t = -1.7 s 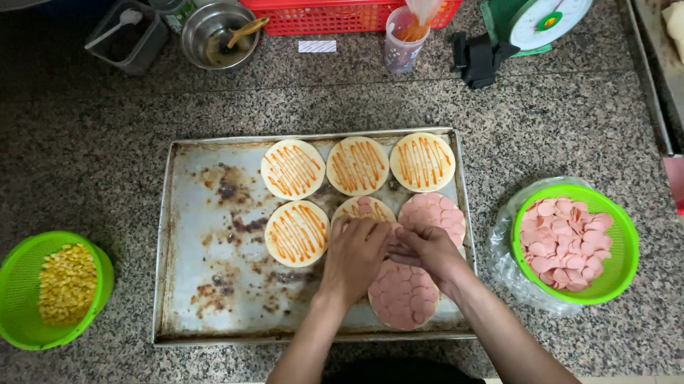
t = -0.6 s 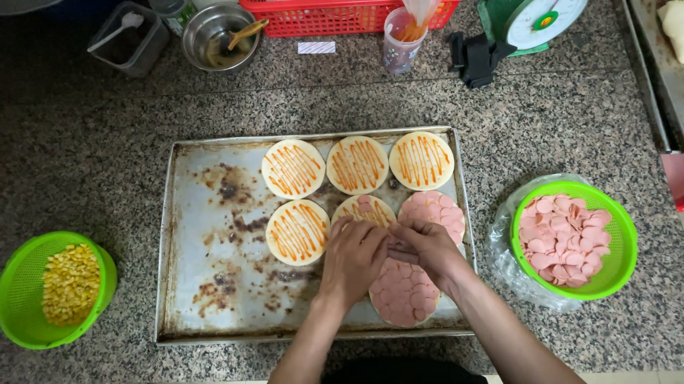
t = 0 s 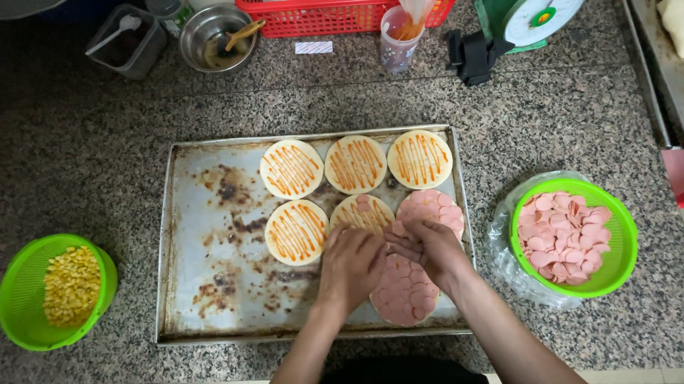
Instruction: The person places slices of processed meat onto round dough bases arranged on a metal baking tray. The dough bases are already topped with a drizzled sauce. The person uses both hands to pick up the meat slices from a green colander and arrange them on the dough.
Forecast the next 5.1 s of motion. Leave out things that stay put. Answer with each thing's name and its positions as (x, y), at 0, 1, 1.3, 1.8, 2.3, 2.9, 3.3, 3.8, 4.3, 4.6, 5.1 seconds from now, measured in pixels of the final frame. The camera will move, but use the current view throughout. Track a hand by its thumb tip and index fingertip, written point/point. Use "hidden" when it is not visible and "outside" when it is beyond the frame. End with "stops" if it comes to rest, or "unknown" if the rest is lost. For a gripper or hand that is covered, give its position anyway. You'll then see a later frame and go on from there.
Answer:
round pink meat slice: hidden hidden hidden hidden hidden hidden hidden hidden (374, 252) (358, 241) (364, 238)
left hand: (386, 248)/(383, 246) (360, 217)/(355, 220) (360, 216)/(353, 222) (387, 239)/(387, 234) (382, 242)/(378, 243) (365, 229)/(359, 232) (362, 228)/(356, 232) (391, 245)/(392, 234) (377, 251)/(372, 253) (363, 245)/(360, 252) (364, 243)/(358, 248)
right hand: (401, 218)/(398, 225) (403, 229)/(399, 227) (400, 224)/(396, 228) (391, 229)/(390, 237) (386, 228)/(387, 238) (402, 224)/(400, 231) (402, 224)/(397, 230) (391, 233)/(388, 238) (395, 233)/(394, 233) (403, 231)/(402, 231) (401, 233)/(401, 234)

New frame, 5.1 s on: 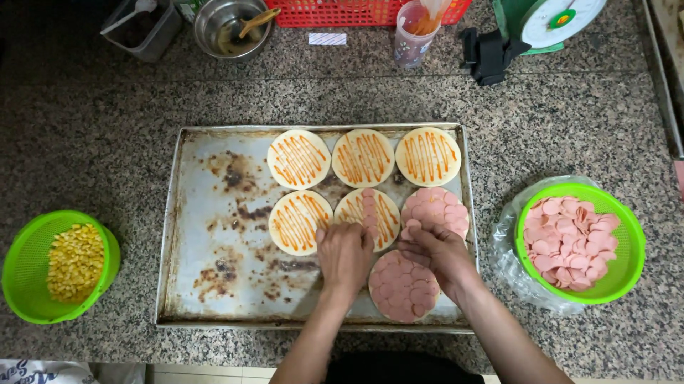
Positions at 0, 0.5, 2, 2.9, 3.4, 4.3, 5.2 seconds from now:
handful of pink meat slices: (411, 230) (406, 235) (409, 236) (386, 237) (395, 219) stops
left hand: (369, 236)/(363, 241) (381, 234)/(377, 234) (371, 247)/(364, 251) (378, 234)/(377, 228) (358, 203)/(357, 204) (357, 194)/(346, 201) (348, 204)/(344, 209)
right hand: (407, 228)/(407, 229) (414, 222)/(407, 235) (407, 234)/(406, 234) (388, 236)/(381, 224) (395, 216)/(392, 212) (393, 217)/(389, 213) (388, 221)/(381, 209)

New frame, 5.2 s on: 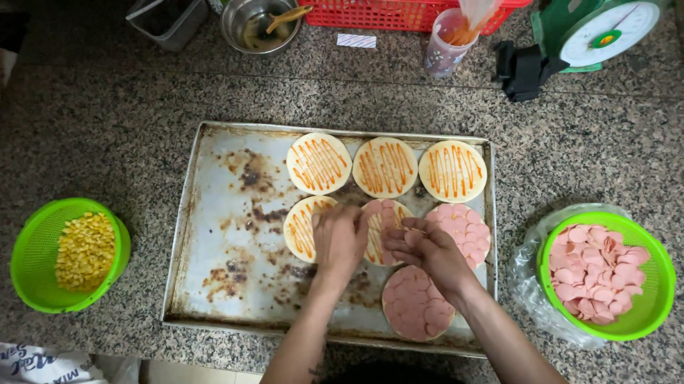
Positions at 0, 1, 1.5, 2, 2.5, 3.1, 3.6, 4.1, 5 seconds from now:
handful of pink meat slices: (413, 238) (401, 238) (400, 239) (404, 240) (403, 241) (399, 242) (399, 243) (397, 243) (385, 253)
left hand: (368, 215)/(363, 219) (393, 237)/(392, 230) (372, 240)/(369, 239) (360, 230)/(352, 235) (356, 230)/(349, 234) (354, 243)/(360, 235) (356, 249)/(359, 234) (353, 247)/(359, 235) (373, 256)/(371, 258)
right hand: (408, 236)/(401, 222) (405, 231)/(400, 232) (401, 233)/(395, 237) (407, 236)/(402, 235) (406, 237)/(400, 239) (403, 238)/(397, 237) (403, 238)/(396, 239) (402, 238)/(393, 239) (387, 240)/(375, 255)

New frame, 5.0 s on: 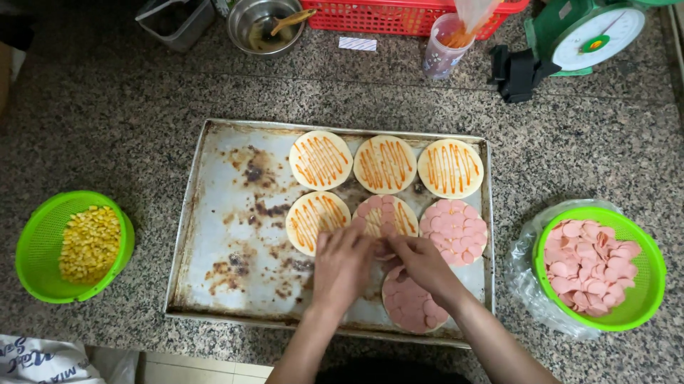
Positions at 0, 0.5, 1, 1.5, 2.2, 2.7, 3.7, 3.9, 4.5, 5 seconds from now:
left hand: (373, 247)/(371, 250) (365, 240)/(360, 243) (359, 237)/(353, 243) (351, 236)/(345, 239) (437, 263)/(436, 255) (524, 303)/(519, 293) (509, 299)/(503, 290) (499, 297)/(496, 291) (474, 290)/(475, 281) (456, 284)/(458, 277)
right hand: (386, 233)/(375, 248) (406, 231)/(394, 234) (408, 233)/(396, 233) (422, 233)/(410, 232) (593, 265)/(590, 260) (595, 293)/(591, 279) (597, 306)/(601, 301) (603, 289)/(595, 286) (555, 283)/(548, 274) (559, 288)/(541, 268)

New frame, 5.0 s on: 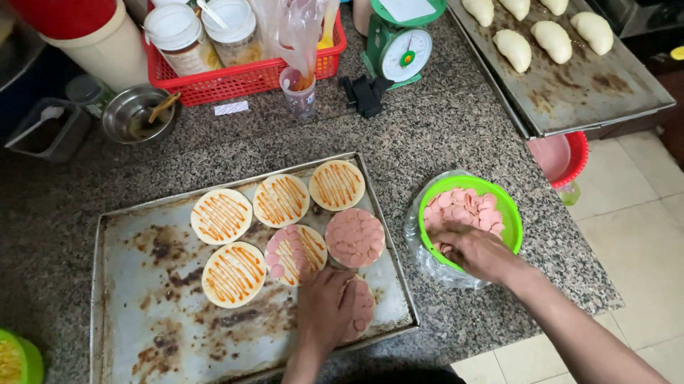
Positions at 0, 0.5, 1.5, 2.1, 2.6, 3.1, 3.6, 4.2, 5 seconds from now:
handful of pink meat slices: (447, 243) (460, 237) (339, 271) (328, 272) (321, 276) (318, 286) (320, 285) (332, 279) (323, 287)
left hand: (352, 283)/(355, 276) (341, 280)/(344, 274) (321, 268)/(321, 256) (311, 271)/(311, 265) (296, 273)/(299, 271) (294, 283)/(295, 276) (267, 288)/(269, 289) (280, 277)/(281, 282) (300, 278)/(298, 279)
right hand: (446, 254)/(429, 243) (457, 234)/(454, 230) (334, 251)/(326, 260) (319, 267)/(315, 259) (314, 268)/(308, 264) (307, 280)/(307, 284) (311, 280)/(314, 278) (320, 271)/(321, 272) (311, 281)/(311, 279)

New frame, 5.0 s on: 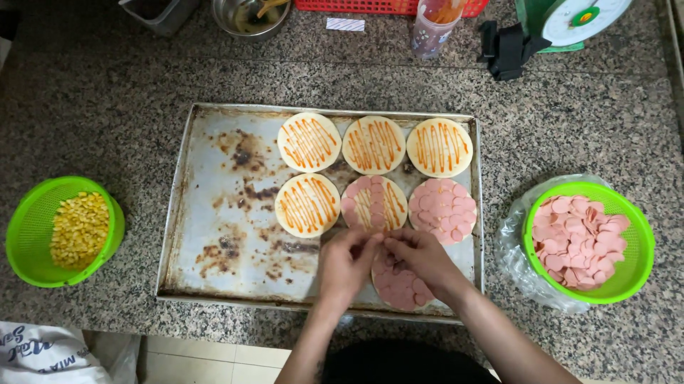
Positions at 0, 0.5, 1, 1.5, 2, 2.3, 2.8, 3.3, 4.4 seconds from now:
handful of pink meat slices: (393, 252) (406, 247) (411, 248) (403, 248) (399, 244) (396, 244) (408, 229) (412, 228) (402, 237)
left hand: (381, 238)/(377, 237) (369, 235)/(364, 237) (364, 230)/(357, 236) (393, 239)/(394, 231) (384, 234)/(382, 232) (387, 235)/(386, 229) (369, 198)/(366, 198) (365, 197)/(362, 196) (383, 230)/(383, 229)
right hand: (384, 242)/(381, 238) (402, 238)/(394, 234) (399, 234)/(394, 231) (397, 231)/(391, 230) (392, 227)/(386, 230) (385, 228)/(382, 230) (402, 220)/(399, 219) (403, 222)/(399, 216) (395, 224)/(389, 226)

